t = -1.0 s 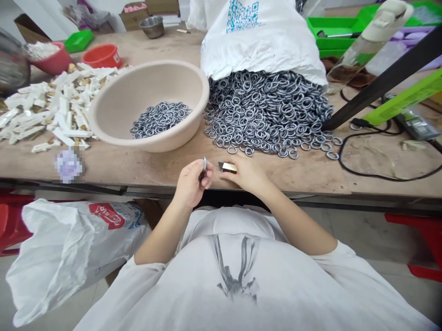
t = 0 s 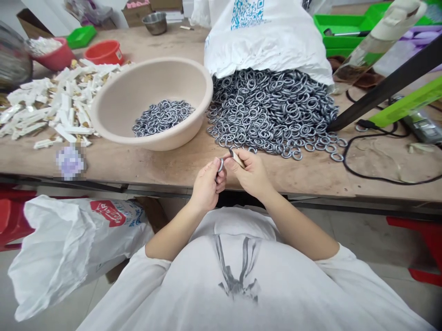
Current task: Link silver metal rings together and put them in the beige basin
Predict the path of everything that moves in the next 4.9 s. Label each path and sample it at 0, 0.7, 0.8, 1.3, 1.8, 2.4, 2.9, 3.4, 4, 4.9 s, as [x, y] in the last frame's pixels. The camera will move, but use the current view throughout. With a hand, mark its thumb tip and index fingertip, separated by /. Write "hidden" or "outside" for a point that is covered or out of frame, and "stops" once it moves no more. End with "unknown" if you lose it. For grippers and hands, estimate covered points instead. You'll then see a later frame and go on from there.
small knife with cream handle: [236, 158] [227, 170] [225, 168] [231, 150] [234, 158] [233, 163] [246, 156] [246, 156] [234, 169] [234, 152]
bunch of silver rings: [220, 166] [221, 166] [221, 165] [216, 172] [225, 166] [230, 179] [214, 174] [219, 172] [227, 168] [218, 173]
left hand: [223, 154]/[220, 174] [221, 154]/[217, 172] [221, 153]/[217, 172] [220, 162]/[222, 161] [226, 157]/[223, 172] [232, 170]/[224, 184] [220, 164]/[222, 163] unknown
right hand: [224, 160]/[223, 164] [219, 173]/[236, 182] [218, 170]/[234, 181] [235, 150]/[236, 151] [225, 156]/[229, 164] [236, 157]/[244, 173] [243, 159]/[248, 158] [238, 151]/[239, 162] [232, 172]/[240, 182] [229, 156]/[233, 153]

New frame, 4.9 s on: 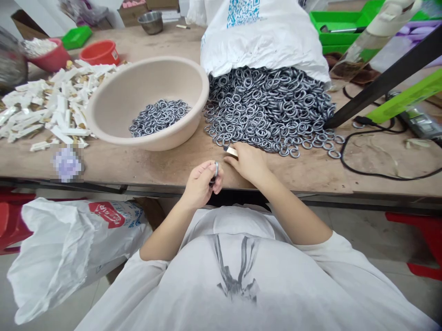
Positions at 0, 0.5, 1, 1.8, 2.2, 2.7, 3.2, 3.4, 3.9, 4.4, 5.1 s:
small knife with cream handle: [231, 152] [233, 150] [228, 159] [226, 170] [243, 152] [245, 148] [235, 160] [233, 166] [240, 148] [246, 149] [236, 163]
bunch of silver rings: [215, 173] [203, 176] [209, 174] [221, 170] [214, 175] [222, 169] [224, 175] [223, 174] [229, 188] [208, 174] [223, 183]
left hand: [222, 165]/[219, 176] [210, 166]/[211, 165] [228, 161]/[223, 173] [227, 162]/[218, 177] [221, 164]/[222, 168] [224, 156]/[224, 164] [225, 160]/[225, 175] [224, 159]/[222, 175] [231, 169]/[226, 189] [214, 158]/[216, 161] [232, 163]/[227, 176]
right hand: [227, 155]/[231, 152] [233, 152]/[237, 152] [221, 163]/[224, 161] [223, 168]/[233, 179] [238, 156]/[245, 153] [235, 147]/[235, 160] [225, 163]/[227, 161] [229, 165]/[230, 173] [239, 151]/[240, 163] [244, 153]/[246, 155] [224, 165]/[230, 165]

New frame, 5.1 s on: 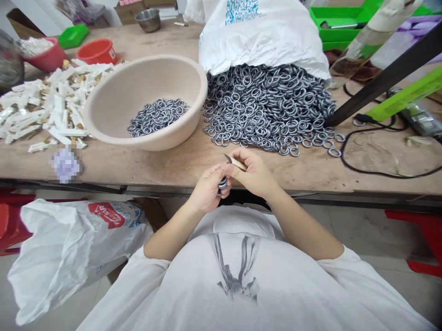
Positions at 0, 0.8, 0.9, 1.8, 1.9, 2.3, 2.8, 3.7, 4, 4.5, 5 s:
small knife with cream handle: [236, 163] [234, 147] [230, 146] [237, 153] [233, 159] [232, 169] [230, 161] [242, 166] [240, 173] [241, 169] [241, 161]
bunch of silver rings: [222, 183] [222, 187] [213, 180] [218, 169] [215, 170] [217, 176] [226, 185] [212, 173] [218, 185] [223, 181] [221, 177]
left hand: [232, 163]/[226, 176] [229, 168]/[222, 182] [221, 167]/[217, 177] [225, 155]/[225, 156] [222, 155]/[222, 157] [225, 163]/[223, 171] [231, 174]/[229, 185] [212, 151]/[221, 166] [230, 168]/[230, 181] [230, 167]/[228, 181] [224, 161]/[223, 175]
right hand: [223, 165]/[229, 164] [229, 153]/[238, 166] [223, 147]/[230, 148] [222, 157]/[227, 158] [220, 162]/[225, 162] [227, 173]/[238, 180] [230, 165]/[244, 174] [228, 172]/[227, 170] [228, 182]/[229, 175] [226, 175]/[228, 165] [228, 168]/[229, 165]

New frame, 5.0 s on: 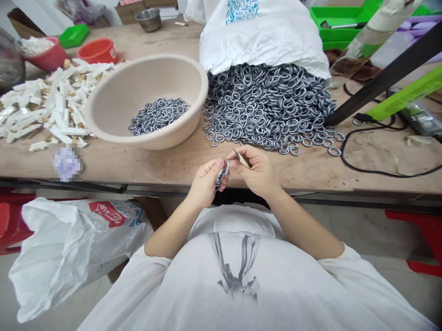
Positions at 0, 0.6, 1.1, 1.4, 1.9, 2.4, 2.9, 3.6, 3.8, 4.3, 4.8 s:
small knife with cream handle: [242, 159] [235, 151] [212, 142] [228, 150] [226, 165] [223, 169] [218, 138] [227, 151] [226, 153] [228, 155] [229, 153]
bunch of silver rings: [222, 176] [220, 177] [196, 172] [213, 173] [212, 175] [213, 177] [203, 174] [210, 169] [208, 164] [213, 181] [211, 181]
left hand: [225, 159]/[224, 174] [224, 161]/[221, 177] [196, 154]/[201, 156] [213, 152]/[214, 160] [217, 156]/[214, 167] [219, 157]/[215, 168] [209, 159]/[209, 161] [217, 153]/[215, 162] [218, 156]/[217, 164] [224, 160]/[222, 172] [222, 163]/[217, 174]
right hand: [229, 166]/[230, 164] [231, 154]/[241, 169] [215, 146]/[218, 144] [218, 152]/[221, 162] [218, 167]/[225, 170] [217, 173]/[227, 180] [219, 141]/[222, 137] [217, 155]/[221, 165] [217, 155]/[218, 158] [217, 157]/[218, 161] [224, 157]/[223, 162]

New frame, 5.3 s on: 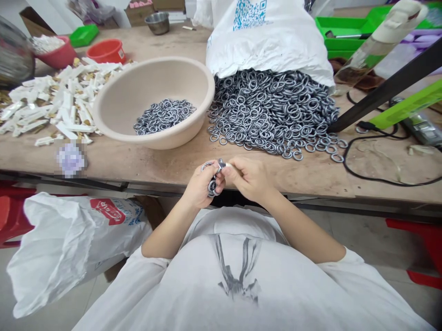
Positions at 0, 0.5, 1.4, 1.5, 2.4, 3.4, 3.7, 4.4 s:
small knife with cream handle: [227, 165] [218, 142] [235, 147] [236, 149] [235, 159] [236, 150] [238, 152] [245, 149]
bunch of silver rings: [212, 182] [204, 178] [213, 173] [216, 173] [218, 181] [175, 127] hidden hidden
left hand: [227, 167]/[218, 177] [209, 165]/[213, 160] [222, 156]/[220, 161] [226, 157]/[225, 163] [230, 163]/[226, 168] [176, 100]/[175, 121] [177, 103]/[157, 66] [224, 151]/[229, 144]
right hand: [224, 163]/[228, 173] [223, 142]/[224, 142] [224, 147]/[233, 160] [228, 148]/[235, 162] [225, 164]/[222, 163] [235, 151]/[244, 166] [237, 152]/[243, 166] [243, 149]/[243, 161]

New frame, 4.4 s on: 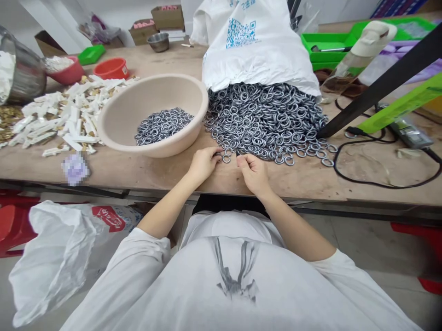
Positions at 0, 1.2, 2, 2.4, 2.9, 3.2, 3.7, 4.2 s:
small knife with cream handle: [239, 156] [240, 160] [228, 172] [242, 152] [226, 176] [232, 168] [242, 157] [238, 163]
small bunch of silver rings: [222, 154] [220, 162] [219, 167] [221, 177] [209, 167] [211, 166] [212, 167] [222, 162]
left hand: [220, 158]/[225, 151] [229, 159]/[222, 165] [229, 164]/[222, 170] [232, 173]/[225, 177] [213, 157]/[214, 164] [211, 157]/[213, 161] [211, 159]/[214, 162] [222, 160]/[219, 163]
right hand: [237, 156]/[237, 167] [221, 163]/[230, 162] [223, 177]/[231, 183] [234, 157]/[243, 168] [214, 175]/[219, 173] [219, 168]/[220, 174] [234, 157]/[241, 164] [223, 167]/[228, 171]

